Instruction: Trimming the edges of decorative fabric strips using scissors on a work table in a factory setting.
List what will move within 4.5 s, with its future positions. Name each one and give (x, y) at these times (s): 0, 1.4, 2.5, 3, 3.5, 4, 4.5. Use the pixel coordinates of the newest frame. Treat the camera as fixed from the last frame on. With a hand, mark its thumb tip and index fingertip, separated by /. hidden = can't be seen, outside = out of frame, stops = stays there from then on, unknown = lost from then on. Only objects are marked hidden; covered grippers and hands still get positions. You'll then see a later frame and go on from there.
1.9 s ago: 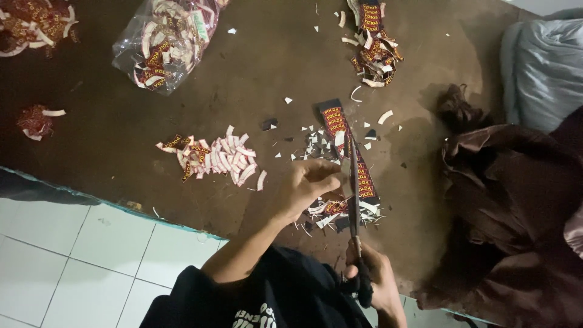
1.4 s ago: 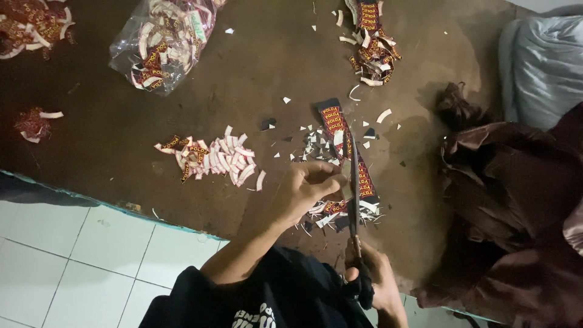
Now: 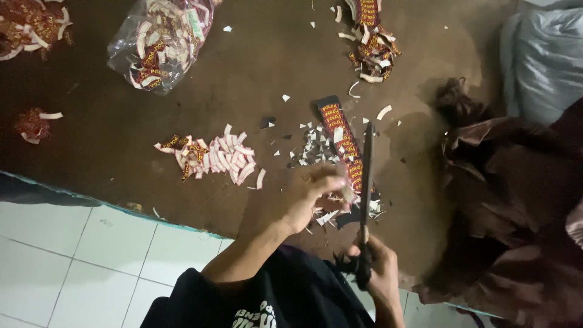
large black-handled scissors: (364, 223) (374, 233) (354, 239) (350, 237) (354, 238) (354, 233) (364, 238)
curved white-backed fabric label: (346, 187) (258, 176) stops
curved white-backed fabric label: hidden (331, 179) (338, 178) (334, 179) (335, 178) (334, 176) (332, 167)
left hand: (342, 182)/(346, 178) (329, 164)/(333, 159) (336, 181)/(338, 176) (333, 182)/(334, 183) (335, 181)/(339, 177) (338, 181)/(343, 175) (322, 159)/(322, 153)
right hand: (350, 248)/(353, 254) (361, 246)/(354, 258) (354, 278)/(359, 279) (353, 278)/(356, 277) (355, 275)/(357, 278) (349, 264)/(352, 273) (365, 275)/(357, 274)

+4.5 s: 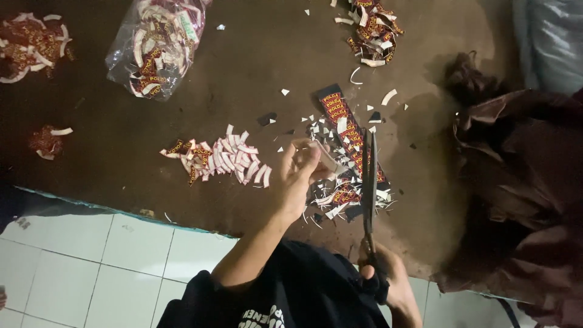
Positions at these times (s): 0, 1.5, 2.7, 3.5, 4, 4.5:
large black-handled scissors: (369, 230) (358, 234) (357, 232) (364, 229) (354, 238) (353, 235)
left hand: (317, 152)/(317, 145) (335, 171)/(317, 147) (334, 172)/(316, 151) (331, 167)/(331, 150) (330, 172)/(327, 154) (332, 173)/(325, 154)
right hand: (370, 269)/(365, 267) (365, 275)/(367, 275) (362, 270)/(366, 272) (366, 269)/(359, 270) (363, 281)/(364, 279) (361, 272)/(364, 276)

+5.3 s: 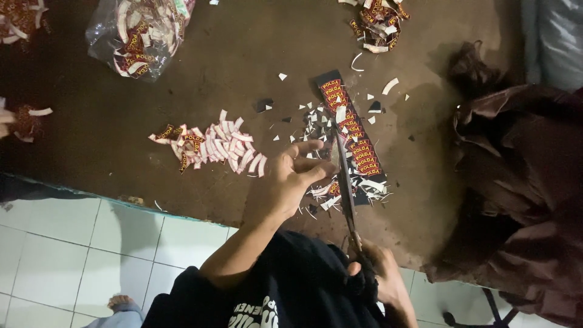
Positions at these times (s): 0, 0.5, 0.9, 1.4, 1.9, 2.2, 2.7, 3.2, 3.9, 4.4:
large black-handled scissors: (352, 228) (353, 226) (355, 228) (357, 231) (359, 227) (361, 227) (361, 227) (363, 223) (373, 222) (376, 224)
curved white-backed fabric label: (336, 155) (342, 156) (345, 162) (346, 169) (349, 174) (351, 181) (351, 181) (352, 184) (306, 156) hidden
left hand: (329, 166)/(323, 145) (335, 176)/(329, 153) (340, 178)/(335, 158) (342, 178)/(344, 170) (345, 176)/(352, 169) (344, 171)/(352, 170) (341, 174)/(346, 167) (343, 171)/(349, 167) (313, 170)/(309, 142) (311, 161)/(308, 146)
right hand: (355, 266)/(358, 268) (354, 266)/(353, 262) (348, 259)/(355, 260) (350, 266)/(355, 266) (348, 257)/(357, 259) (349, 254)/(355, 258) (348, 259)/(357, 258) (349, 248)/(360, 259) (361, 240)/(362, 254) (359, 240)/(359, 254)

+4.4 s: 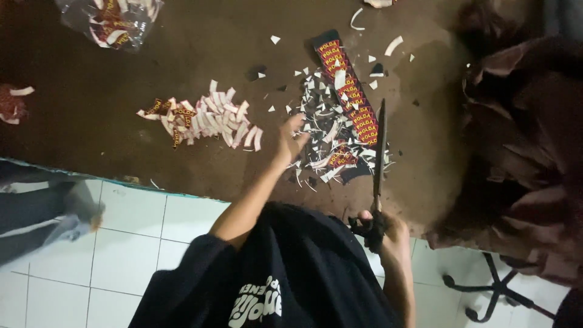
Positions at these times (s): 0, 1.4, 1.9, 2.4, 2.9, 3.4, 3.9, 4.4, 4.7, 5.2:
large black-handled scissors: (377, 193) (358, 211) (361, 212) (359, 212) (348, 212) (343, 212) (343, 206) (345, 205) (351, 200) (343, 213)
curved white-backed fabric label: (332, 131) (315, 139) (307, 136) (304, 137) (300, 127) (305, 135) (307, 137) (307, 136) (302, 129) (306, 127)
left hand: (308, 132)/(304, 116) (317, 144)/(317, 137) (312, 142)/(312, 136) (311, 144)/(311, 138) (317, 133)/(317, 129) (316, 147)/(317, 149) (320, 147)/(323, 147) (323, 146)/(317, 158) (319, 144)/(323, 145) (313, 146)/(307, 128)
right hand: (359, 211)/(360, 225) (357, 243)/(358, 248) (359, 245)/(364, 247) (354, 243)/(361, 247) (349, 240)/(348, 250) (347, 246)/(343, 243) (342, 236)/(345, 242) (339, 230)/(346, 241) (345, 225)/(351, 238) (350, 250)/(336, 244)

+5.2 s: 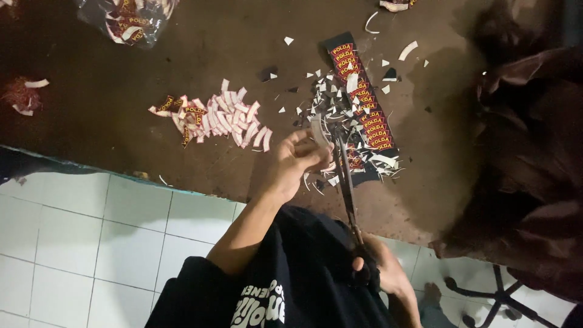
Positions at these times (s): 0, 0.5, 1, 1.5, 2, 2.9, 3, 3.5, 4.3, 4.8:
large black-handled scissors: (353, 220) (351, 217) (352, 213) (351, 212) (351, 209) (354, 213) (354, 211) (353, 205) (358, 207) (360, 207)
curved white-backed fabric label: (319, 133) (327, 135) (329, 136) (330, 136) (335, 142) (342, 153) (344, 153) (349, 158) (354, 163) (356, 164)
left hand: (325, 153)/(320, 134) (323, 156)/(325, 150) (325, 156)/(327, 144) (325, 157)/(328, 145) (332, 158)/(333, 152) (335, 156)/(340, 156) (335, 158)/(340, 155) (338, 157)/(345, 159) (340, 156)/(346, 147) (340, 154)/(346, 149)
right hand: (360, 260)/(344, 251) (356, 254)/(355, 253) (356, 249)/(356, 253) (353, 245)/(352, 251) (349, 242)/(354, 245) (360, 255)/(357, 249) (357, 251)/(357, 247) (343, 237)/(355, 239) (350, 243)/(359, 242) (349, 238)/(357, 241)

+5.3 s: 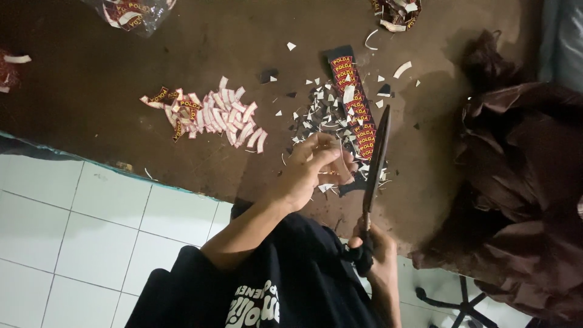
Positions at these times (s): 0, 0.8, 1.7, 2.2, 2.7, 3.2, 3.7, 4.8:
large black-handled scissors: (366, 211) (357, 225) (357, 221) (363, 216) (375, 218) (380, 221) (369, 219) (351, 220)
curved white-backed fabric label: (342, 166) (344, 161) (339, 162) (333, 162) (293, 132) (269, 115) stops
curved maroon POLDA label: hidden hidden hidden hidden hidden hidden (317, 146) (267, 89)
left hand: (339, 154)/(341, 151) (343, 165)/(346, 167) (339, 165)/(344, 163) (338, 160)/(345, 151) (300, 148)/(303, 128) (340, 173)/(334, 166) (320, 151)/(320, 149) (328, 159)/(335, 154)
right hand: (353, 238)/(353, 246) (358, 267)/(360, 264) (355, 259)/(357, 261) (353, 243)/(357, 253) (363, 237)/(361, 247) (365, 238)/(364, 257) (356, 237)/(356, 255) (353, 254)/(350, 256)

